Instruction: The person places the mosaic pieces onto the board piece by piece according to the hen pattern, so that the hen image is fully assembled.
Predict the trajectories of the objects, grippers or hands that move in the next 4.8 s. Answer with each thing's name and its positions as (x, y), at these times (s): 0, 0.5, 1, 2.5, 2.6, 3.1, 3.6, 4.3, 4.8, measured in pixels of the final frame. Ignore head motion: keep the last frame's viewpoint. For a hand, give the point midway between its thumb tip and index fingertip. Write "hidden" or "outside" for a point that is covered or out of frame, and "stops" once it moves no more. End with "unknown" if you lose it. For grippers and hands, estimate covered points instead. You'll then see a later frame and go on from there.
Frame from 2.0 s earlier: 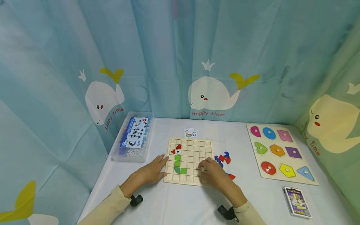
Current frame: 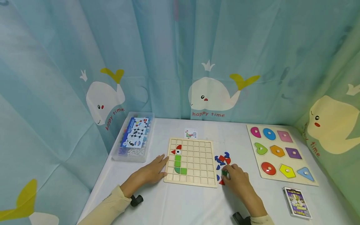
dark green quarter-circle tile: (224, 173) (222, 171) (200, 170) (190, 172) stops
right hand: (229, 175) (226, 173) (205, 172) (198, 172) (201, 170) (231, 161) (236, 165) stops

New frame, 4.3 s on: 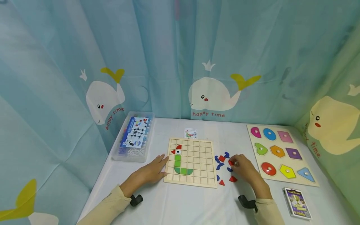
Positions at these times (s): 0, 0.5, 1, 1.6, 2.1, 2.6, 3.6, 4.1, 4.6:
red quarter-circle tile: (231, 162) (230, 162) (209, 160) (185, 164) stops
red square tile: (222, 159) (222, 159) (222, 159) (222, 159) (222, 159) (222, 159) (221, 158) (222, 156) (203, 160)
right hand: (238, 165) (237, 165) (216, 162) (191, 167) (190, 166) (190, 166) (229, 159) (227, 157) (210, 160)

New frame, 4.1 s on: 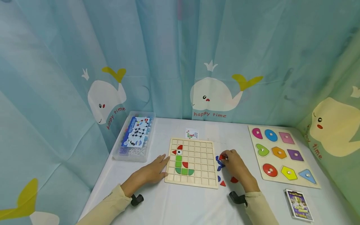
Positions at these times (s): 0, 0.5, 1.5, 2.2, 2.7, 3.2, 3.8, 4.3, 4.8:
red square tile: (223, 157) (204, 160) (191, 166) stops
red quarter-circle tile: (234, 180) (234, 180) (234, 180) (234, 180) (232, 177) (232, 175) (231, 174) (211, 167) (199, 166)
right hand: (228, 158) (211, 161) (198, 167) (233, 169) (238, 179) (235, 177) (235, 176) (216, 169) (204, 169)

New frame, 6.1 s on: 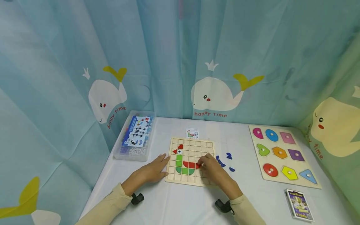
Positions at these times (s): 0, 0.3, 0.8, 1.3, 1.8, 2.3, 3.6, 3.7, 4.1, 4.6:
red triangle tile: (223, 183) (223, 183) (222, 183) (223, 179) (203, 174) (185, 177) stops
right hand: (206, 167) (218, 167) (230, 183) (230, 180) (210, 176) (193, 179) (206, 165) (214, 160) (226, 155) (236, 151)

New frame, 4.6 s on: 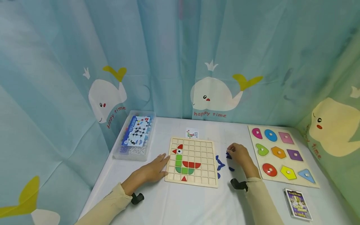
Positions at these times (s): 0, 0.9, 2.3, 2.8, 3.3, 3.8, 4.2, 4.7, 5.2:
blue semicircle tile: (228, 154) (227, 151) (201, 159) (200, 159) stops
right hand: (236, 151) (232, 152) (207, 160) (206, 160) (206, 160) (205, 160) (207, 157) (226, 154) (224, 158)

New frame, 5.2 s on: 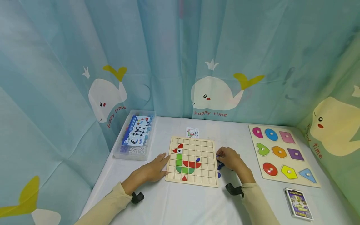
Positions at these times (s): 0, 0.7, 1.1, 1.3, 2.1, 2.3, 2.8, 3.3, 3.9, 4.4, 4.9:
blue semicircle tile: (218, 156) (221, 154) (223, 153) (223, 153) (209, 153) (207, 153) (204, 155) stops
right hand: (224, 157) (229, 154) (230, 155) (230, 155) (215, 155) (212, 155) (212, 154) (224, 152) (241, 160) (241, 160) (239, 158)

